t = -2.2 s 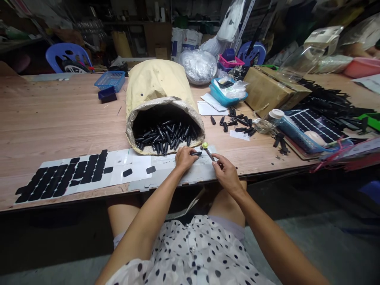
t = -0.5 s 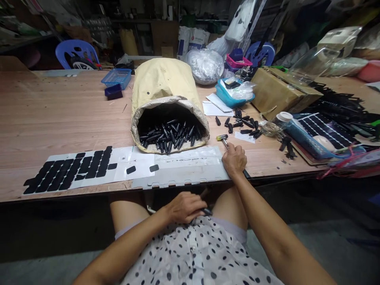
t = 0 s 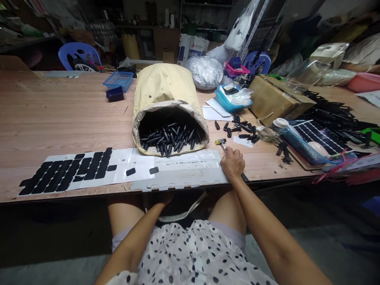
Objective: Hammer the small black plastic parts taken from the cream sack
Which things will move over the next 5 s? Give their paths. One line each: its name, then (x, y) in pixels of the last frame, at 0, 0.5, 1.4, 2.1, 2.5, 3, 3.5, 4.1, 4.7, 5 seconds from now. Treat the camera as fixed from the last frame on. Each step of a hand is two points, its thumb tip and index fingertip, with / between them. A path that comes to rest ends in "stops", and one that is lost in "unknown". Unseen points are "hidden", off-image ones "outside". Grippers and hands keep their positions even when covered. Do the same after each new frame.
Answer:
small black plastic part: hidden hidden hidden hidden hidden hidden hidden (168, 144) (198, 155) (198, 156)
left hand: (173, 189)/(177, 184) (172, 199)/(177, 194) (175, 202)/(180, 199) (175, 204)/(179, 200) (176, 202)/(180, 201) (181, 185)/(183, 188) (171, 151)/(169, 148) (170, 148)/(170, 146) (195, 157)/(196, 155) (196, 159)/(197, 156)

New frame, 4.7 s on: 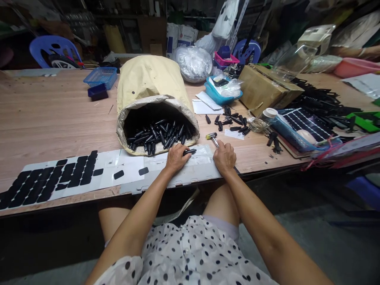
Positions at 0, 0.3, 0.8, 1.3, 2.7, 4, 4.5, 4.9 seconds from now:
small yellow-faced hammer: (218, 146) (219, 150) (208, 159) (203, 160) (220, 147) (222, 149) stops
right hand: (218, 149)/(217, 142) (217, 153)/(215, 145) (207, 161)/(201, 152) (204, 162)/(198, 153) (220, 149)/(220, 146) (221, 150)/(221, 149) stops

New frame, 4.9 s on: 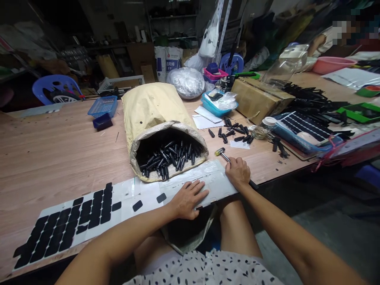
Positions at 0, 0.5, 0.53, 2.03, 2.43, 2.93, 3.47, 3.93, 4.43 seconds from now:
left hand: (198, 213)/(208, 192) (193, 215)/(204, 194) (193, 215)/(204, 194) (191, 208)/(202, 188) stops

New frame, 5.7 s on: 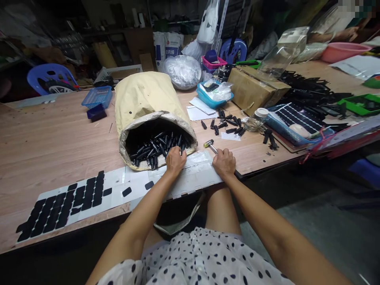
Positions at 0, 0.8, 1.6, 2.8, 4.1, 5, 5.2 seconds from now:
small yellow-faced hammer: (217, 153) (217, 152) (206, 167) (220, 152) (219, 150) (220, 152) (216, 157)
small black plastic part: (181, 150) (192, 160) (191, 161) hidden hidden hidden hidden
small black plastic part: hidden hidden hidden hidden (157, 158) (192, 160) (192, 161)
left hand: (183, 153)/(182, 153) (191, 162)/(192, 160) (191, 163)/(192, 160) (197, 190)/(199, 187) (158, 162)/(155, 160) (191, 163)/(191, 161) (192, 163)/(192, 160)
right hand: (217, 155)/(217, 153) (217, 154)/(216, 152) (207, 171)/(200, 161) (220, 154)/(219, 150) (219, 153)/(218, 149) (220, 154)/(217, 149) (217, 159)/(211, 152)

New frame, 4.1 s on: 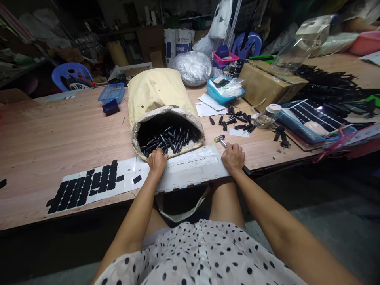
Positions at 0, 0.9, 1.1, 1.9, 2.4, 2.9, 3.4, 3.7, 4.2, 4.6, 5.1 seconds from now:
small yellow-faced hammer: (226, 147) (228, 149) (223, 153) (211, 161) (223, 148) (224, 149) (223, 148) (224, 149) (222, 148) (222, 148) (212, 158)
small black plastic part: (164, 152) (198, 156) (198, 156) (198, 156) (198, 156) hidden hidden hidden hidden hidden hidden
small black plastic part: hidden hidden hidden hidden hidden hidden hidden hidden (177, 152) (199, 156) (200, 156)
left hand: (165, 156)/(162, 154) (197, 158)/(197, 156) (198, 158)/(198, 156) (199, 158)/(199, 156) (197, 157)/(198, 156) (189, 201)/(190, 198) (194, 198)/(196, 198) (174, 150)/(175, 151) (178, 154)/(179, 152) (195, 158)/(196, 156) (196, 158)/(197, 156)
right hand: (226, 150)/(225, 147) (227, 151)/(225, 147) (224, 155)/(218, 149) (213, 163)/(206, 156) (223, 151)/(220, 145) (223, 151)/(222, 145) (224, 151)/(222, 146) (223, 151)/(221, 145) (222, 151)/(221, 145) (222, 151)/(220, 145) (214, 161)/(207, 154)

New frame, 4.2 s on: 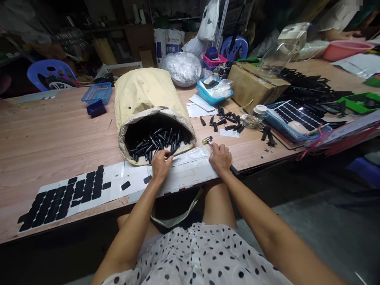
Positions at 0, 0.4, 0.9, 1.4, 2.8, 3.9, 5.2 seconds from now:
small yellow-faced hammer: (214, 149) (214, 149) (204, 160) (202, 163) (214, 148) (212, 148) (199, 164)
small black plastic part: (169, 154) (191, 157) (192, 157) (191, 157) hidden hidden hidden
left hand: (170, 156)/(171, 154) (187, 159)/(188, 157) (189, 160)/(190, 157) (190, 160)/(190, 157) (187, 218)/(188, 214) (186, 160)/(187, 157) (189, 158)/(190, 156)
right hand: (214, 151)/(212, 145) (214, 151)/(212, 145) (206, 162)/(199, 155) (204, 163)/(197, 156) (213, 150)/(212, 144) (211, 150)/(211, 144) (202, 164)/(195, 158)

